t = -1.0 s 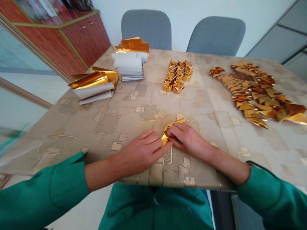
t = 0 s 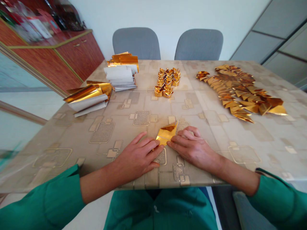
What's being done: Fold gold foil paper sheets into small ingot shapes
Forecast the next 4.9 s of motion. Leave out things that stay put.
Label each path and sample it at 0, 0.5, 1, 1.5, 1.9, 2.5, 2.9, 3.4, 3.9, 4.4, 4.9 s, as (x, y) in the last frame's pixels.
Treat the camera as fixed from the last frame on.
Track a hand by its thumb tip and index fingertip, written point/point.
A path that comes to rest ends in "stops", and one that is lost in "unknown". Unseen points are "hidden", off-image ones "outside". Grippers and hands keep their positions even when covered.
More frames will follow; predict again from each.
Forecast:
folded gold foil paper piece: (166, 134) (165, 137) (158, 141) (164, 137) (165, 140) (170, 132) (170, 133) (170, 129) stops
left hand: (159, 164)/(163, 149) (151, 160)/(158, 149) (142, 159)/(151, 150) (159, 143)/(152, 145) (158, 142)/(160, 136) (164, 134)/(164, 135) (163, 141)/(166, 139) (163, 141)/(168, 133) (164, 142)/(167, 135) (163, 142)/(168, 137) (162, 142)/(171, 134)
right hand: (174, 150)/(169, 144) (173, 131)/(171, 133) (162, 144)/(163, 141) (170, 129)/(164, 126) (172, 136)/(171, 134) (176, 132)/(180, 137) (177, 139)/(177, 139) (172, 128)/(173, 130) (172, 128)/(174, 129) (171, 128)/(174, 126) (171, 128)/(172, 127)

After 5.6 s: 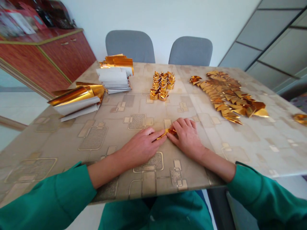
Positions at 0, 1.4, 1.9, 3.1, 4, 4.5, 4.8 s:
folded gold foil paper piece: (166, 133) (165, 134) (162, 136) (163, 126) (165, 130) (164, 129) (163, 127)
left hand: (159, 146)/(167, 139) (158, 148)/(162, 141) (163, 134)/(161, 130) (163, 126)/(160, 123) (166, 129)/(164, 126) (165, 125)/(160, 128) (164, 125)/(158, 125)
right hand: (166, 132)/(172, 131) (175, 130)/(172, 131) (169, 130)/(169, 131) (170, 122)/(173, 123) (167, 127)/(173, 131) (165, 128)/(171, 132) (170, 123)/(168, 121)

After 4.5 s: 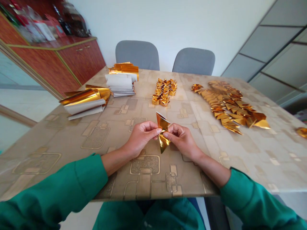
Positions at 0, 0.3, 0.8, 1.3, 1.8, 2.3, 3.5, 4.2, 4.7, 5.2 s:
folded gold foil paper piece: (163, 133) (162, 131) (161, 132) (161, 132) (162, 131) (160, 125) stops
right hand: (164, 133)/(169, 136) (169, 128)/(167, 126) (166, 138)/(162, 136) (166, 137)/(162, 135) (167, 144)/(163, 140) (166, 131)/(170, 137) (164, 134)/(166, 133) (165, 132)/(169, 134) (164, 133)/(171, 135) (164, 134)/(170, 137)

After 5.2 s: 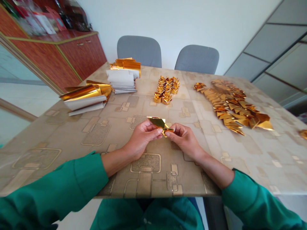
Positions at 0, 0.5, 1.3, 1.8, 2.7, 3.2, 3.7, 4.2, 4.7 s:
left hand: (165, 130)/(162, 125) (163, 128)/(159, 124) (164, 129)/(158, 124) (163, 128)/(154, 129) (159, 127)/(162, 127) (162, 127)/(156, 127) (159, 129)/(157, 127) (165, 133)/(158, 133) (164, 129)/(159, 129)
right hand: (166, 132)/(172, 136) (163, 134)/(167, 136) (165, 132)/(169, 140) (168, 129)/(175, 138) (175, 122)/(173, 134) (164, 133)/(168, 127) (168, 137)/(162, 134) (167, 133)/(172, 135) (167, 140)/(164, 134)

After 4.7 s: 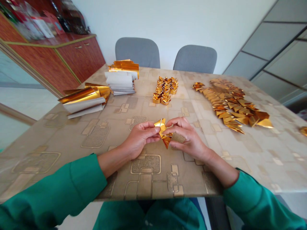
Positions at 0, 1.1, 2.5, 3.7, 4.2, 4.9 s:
left hand: (163, 130)/(159, 130) (166, 131)/(161, 131) (167, 134)/(164, 132) stops
right hand: (167, 140)/(164, 135) (169, 129)/(172, 134) (168, 130)/(171, 135) (169, 133)/(173, 134) (169, 133)/(170, 134) (167, 136)/(171, 132)

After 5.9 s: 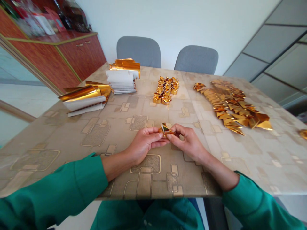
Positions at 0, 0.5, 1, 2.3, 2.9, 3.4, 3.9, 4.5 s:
folded gold foil paper piece: (166, 129) (165, 130) (164, 131) (166, 131) (168, 135) (167, 135) (163, 134) (165, 126)
left hand: (167, 135)/(166, 135) (168, 135)/(166, 135) (166, 132)/(165, 134) (166, 132)/(165, 132) (167, 133)/(165, 133) (167, 131)/(165, 133) (164, 127)/(160, 132) (164, 129)/(160, 130)
right hand: (167, 135)/(171, 140) (166, 135)/(172, 140) (169, 131)/(171, 139) (167, 133)/(172, 138) (168, 136)/(172, 141) (166, 138)/(170, 142) (167, 134)/(173, 142) (171, 130)/(175, 138)

